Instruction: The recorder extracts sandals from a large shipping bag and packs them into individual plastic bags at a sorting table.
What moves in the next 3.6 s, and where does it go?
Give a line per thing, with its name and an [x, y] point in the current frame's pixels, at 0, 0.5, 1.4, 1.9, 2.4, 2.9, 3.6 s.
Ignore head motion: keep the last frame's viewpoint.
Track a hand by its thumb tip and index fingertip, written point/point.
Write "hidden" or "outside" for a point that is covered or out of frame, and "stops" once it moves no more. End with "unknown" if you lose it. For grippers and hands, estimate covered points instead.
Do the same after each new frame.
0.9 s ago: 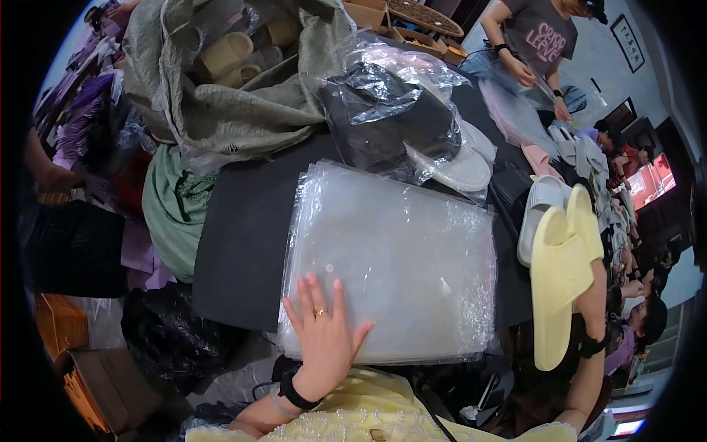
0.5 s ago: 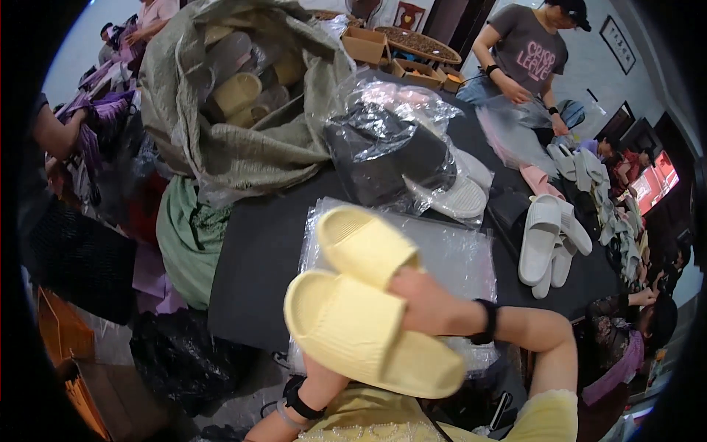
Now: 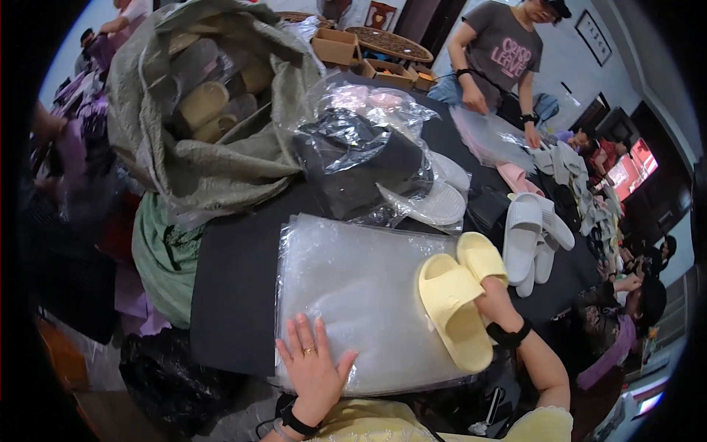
pair of yellow sandals: [463, 296] [445, 306] [494, 252] stops
right hand: [471, 292]/[467, 280] [448, 312]/[448, 300] [498, 251]/[500, 247] [503, 249]/[502, 247] stops

